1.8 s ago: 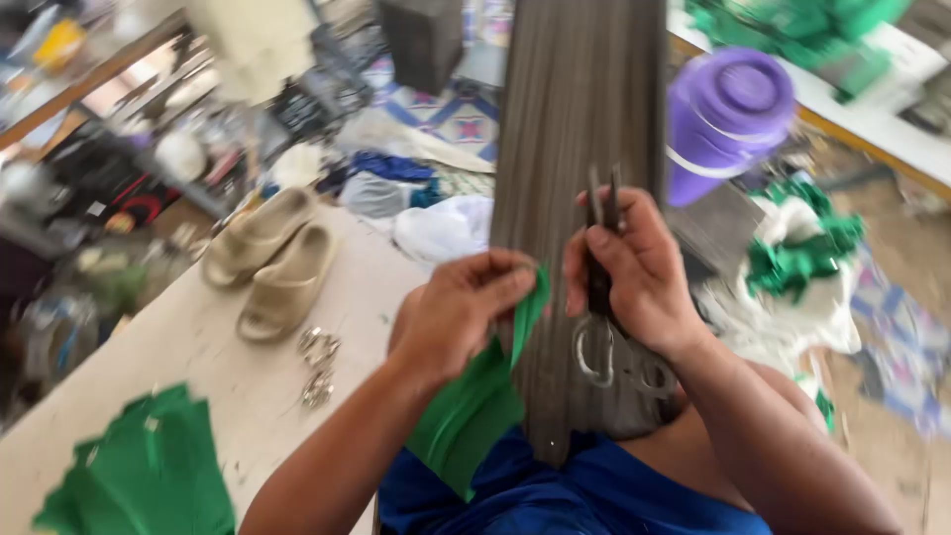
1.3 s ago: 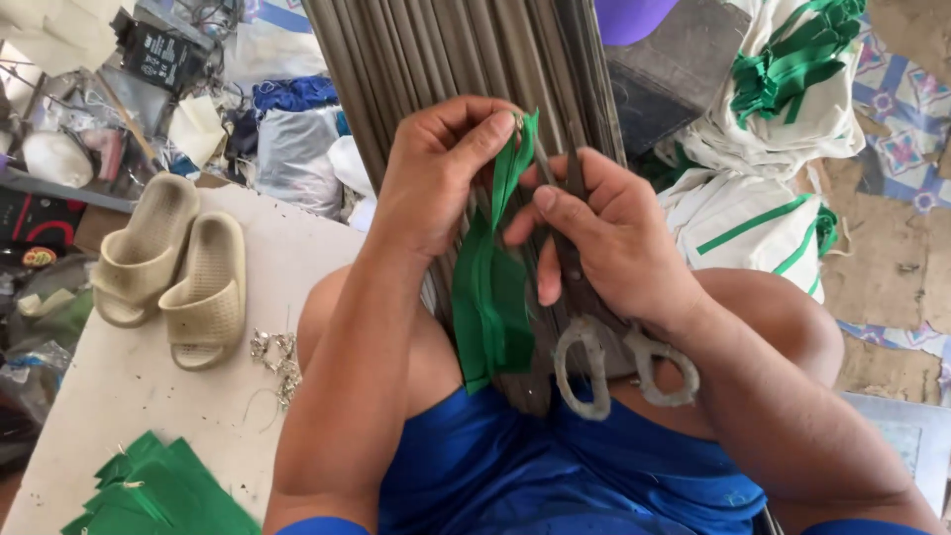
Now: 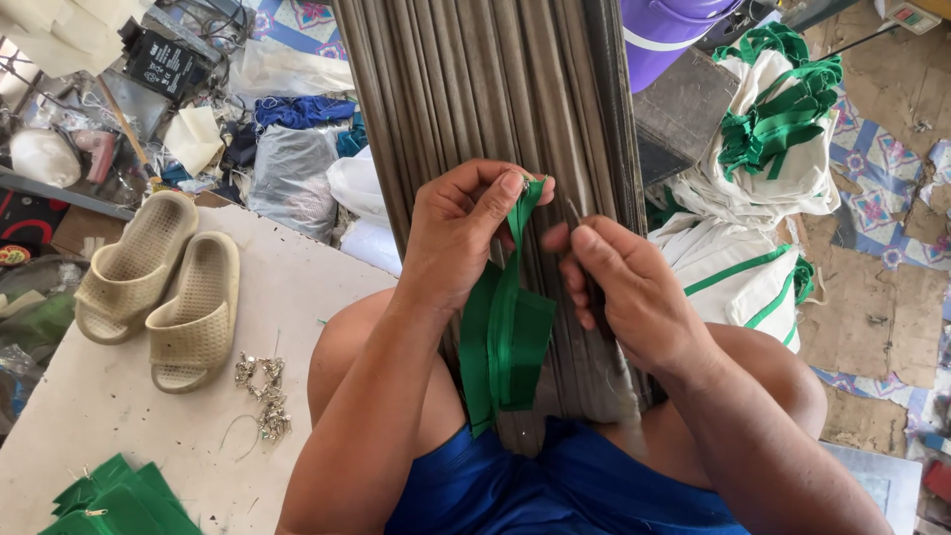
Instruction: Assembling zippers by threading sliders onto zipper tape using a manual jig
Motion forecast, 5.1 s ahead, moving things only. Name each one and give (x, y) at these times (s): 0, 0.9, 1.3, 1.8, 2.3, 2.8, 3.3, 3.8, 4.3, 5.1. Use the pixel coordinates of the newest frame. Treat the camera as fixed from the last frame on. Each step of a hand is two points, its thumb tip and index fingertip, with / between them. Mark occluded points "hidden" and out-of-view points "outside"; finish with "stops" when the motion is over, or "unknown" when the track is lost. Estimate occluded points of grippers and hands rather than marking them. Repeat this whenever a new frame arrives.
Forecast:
green zipper strip with fabric panels: (504, 320) (486, 329) (488, 331) (505, 325) (509, 318) stops
large metal scissors: (603, 312) (586, 325) stops
left hand: (524, 174)/(535, 177) (527, 187)/(533, 194) (526, 193)/(533, 198) (537, 195)/(544, 198) (527, 188)/(536, 191) (525, 193)/(533, 198) (531, 195)/(537, 200) (525, 197)/(531, 201) (526, 199)/(533, 203) (525, 194)/(532, 195)
right hand: (585, 228)/(550, 240) (528, 254)/(524, 249) (530, 255)/(525, 246) (532, 251)/(529, 245) (534, 251)/(529, 245) (535, 261)/(526, 253) (534, 256)/(528, 259) (536, 263)/(528, 258) (532, 263)/(527, 270) (531, 257)/(526, 255)

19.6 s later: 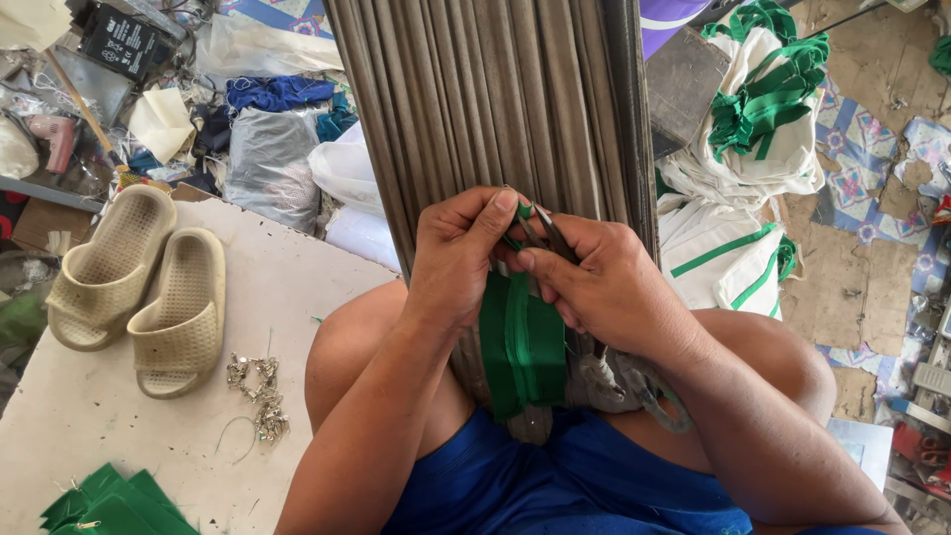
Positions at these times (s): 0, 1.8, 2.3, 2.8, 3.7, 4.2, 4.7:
green zipper strip with fabric panels: (520, 320) (477, 312) (567, 351) (524, 352) (535, 330) (498, 391) (506, 375)
left hand: (513, 191)/(532, 201) (458, 243)/(464, 201) (565, 252)/(564, 233) (505, 247)/(496, 232) (506, 258)/(498, 230) (405, 477)/(419, 466) (420, 451)/(432, 471)
right hand: (527, 255)/(516, 255) (655, 445)/(657, 439) (822, 379)/(814, 378) (490, 265)/(524, 247) (512, 242)/(521, 242) (427, 465)/(437, 462) (430, 446)/(435, 442)

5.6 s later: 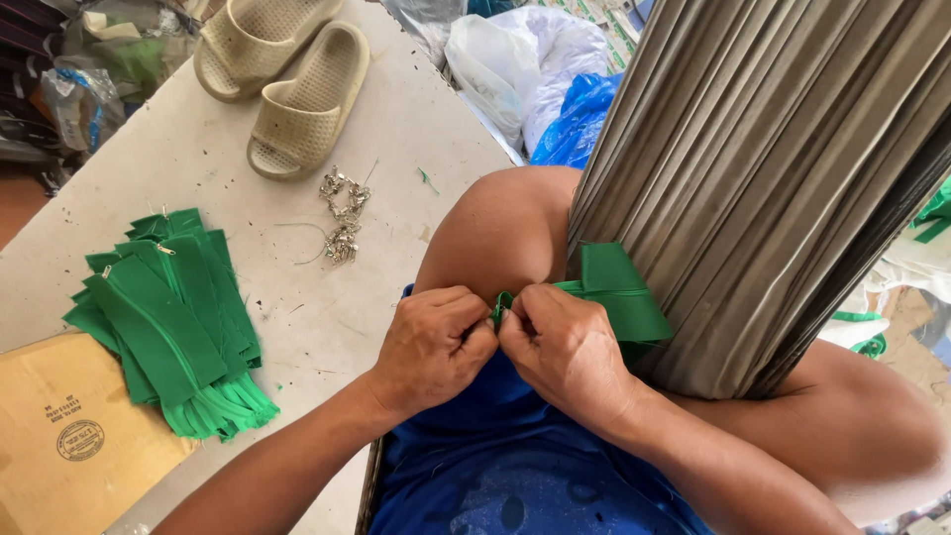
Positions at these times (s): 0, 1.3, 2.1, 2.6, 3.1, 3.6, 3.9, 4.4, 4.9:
green zipper strip with fabric panels: (609, 294) (670, 280) (783, 205) (757, 208) (739, 221) (752, 242) (755, 245) (743, 238) (717, 272)
left hand: (487, 308)/(473, 339) (706, 168)/(705, 152) (915, 70)/(909, 82) (873, 85)/(895, 79) (878, 85)/(890, 86) (882, 108)/(925, 67) (871, 130)/(909, 78) (882, 115)/(885, 98) (874, 114)/(899, 97)
right hand: (512, 307)/(526, 328) (745, 142)/(713, 167) (938, 88)/outside (911, 85)/outside (917, 77)/(936, 76) (924, 92)/(950, 97) (943, 94)/outside (930, 98)/(949, 103) (925, 104)/(932, 116)

